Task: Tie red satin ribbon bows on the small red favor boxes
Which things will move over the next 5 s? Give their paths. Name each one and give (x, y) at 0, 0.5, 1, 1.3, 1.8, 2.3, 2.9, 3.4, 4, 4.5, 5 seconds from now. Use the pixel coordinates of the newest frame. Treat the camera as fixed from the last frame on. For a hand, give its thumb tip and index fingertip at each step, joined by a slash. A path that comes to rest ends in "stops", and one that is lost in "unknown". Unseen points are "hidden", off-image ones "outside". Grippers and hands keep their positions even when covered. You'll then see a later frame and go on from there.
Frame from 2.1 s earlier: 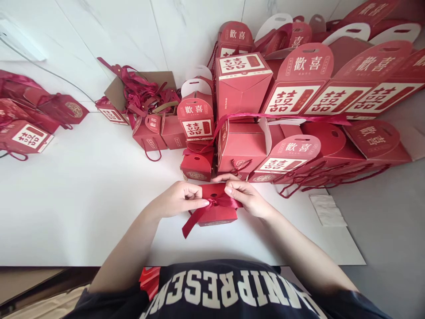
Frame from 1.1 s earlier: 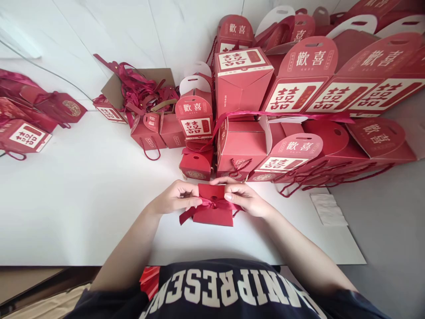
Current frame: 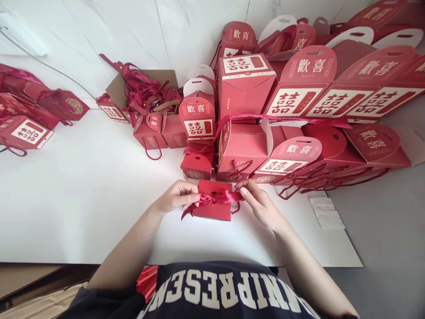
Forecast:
left hand: (201, 197)/(194, 206) (204, 191)/(191, 202) (204, 191)/(192, 201) (207, 196)/(192, 202) (205, 194)/(190, 202) (219, 200)/(194, 200) (218, 205)/(206, 201) (213, 191)/(191, 196) (212, 187)/(191, 193) (209, 191)/(198, 199) (207, 187)/(193, 196)
right hand: (240, 189)/(236, 190) (240, 207)/(243, 206) (243, 194)/(240, 195) (221, 196)/(228, 203) (224, 193)/(232, 205) (222, 194)/(233, 204) (231, 181)/(232, 190) (256, 199)/(248, 224) (242, 209)/(248, 225) (237, 192)/(234, 193) (231, 192)/(237, 202)

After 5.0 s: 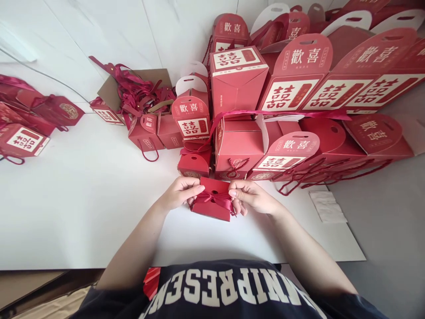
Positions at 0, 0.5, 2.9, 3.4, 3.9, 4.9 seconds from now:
left hand: (205, 187)/(191, 197) (197, 186)/(188, 195) (203, 226)/(197, 176) (205, 218)/(197, 178) (187, 203)/(189, 196) (206, 196)/(183, 193)

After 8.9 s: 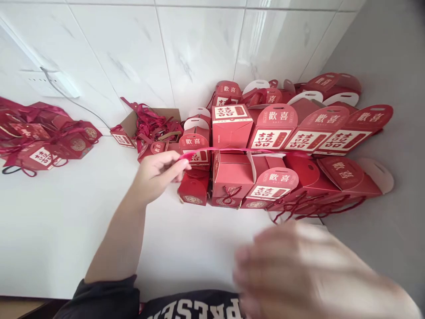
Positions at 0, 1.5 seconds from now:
long red satin ribbon: (249, 151) (175, 224)
left hand: (189, 166)/(189, 176) (97, 199)/(115, 206)
right hand: (257, 289)/(232, 270) (286, 226)/(266, 204)

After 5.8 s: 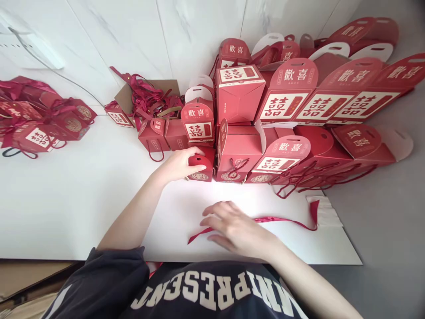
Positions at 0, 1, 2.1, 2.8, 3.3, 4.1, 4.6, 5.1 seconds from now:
small red favor box with gold handles: (201, 165) (213, 192) (212, 195) (207, 193) (201, 195) stops
long red satin ribbon: (266, 220) (255, 216) (251, 213) (229, 206) (277, 201) (266, 203) (219, 195) (213, 197)
left hand: (205, 166)/(205, 158) (190, 180)/(196, 181) (207, 192)/(216, 184) (201, 183)/(203, 188) (198, 197)/(195, 181) (178, 184)/(178, 196) (140, 181)/(139, 178) (195, 192)/(182, 195)
right hand: (202, 242)/(196, 229) (228, 188)/(223, 181) (228, 188)/(236, 199) (226, 186)/(226, 191) (209, 181)/(206, 191) (190, 188)/(195, 200) (236, 187)/(234, 193) (220, 198)/(228, 205)

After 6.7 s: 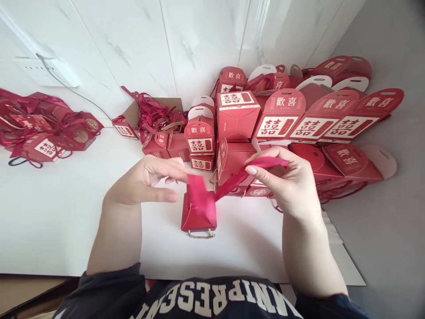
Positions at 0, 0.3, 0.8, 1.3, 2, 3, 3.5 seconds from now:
small red favor box with gold handles: (199, 214) (199, 214) (199, 214) (199, 214) (199, 214) (212, 214) (212, 215)
long red satin ribbon: (219, 192) (221, 168) (212, 165) (212, 170) (216, 170) (210, 175) (216, 176)
left hand: (175, 177)/(179, 174) (222, 169)/(216, 160) (216, 158)/(210, 157) (216, 159)/(213, 160) (217, 176)/(214, 165) (219, 223)/(220, 206) (215, 222)/(218, 209)
right hand: (246, 169)/(254, 168) (235, 155)/(239, 158) (216, 163)/(211, 164) (223, 157)/(221, 162) (224, 161)/(223, 168) (217, 157)/(219, 168) (229, 157)/(232, 166)

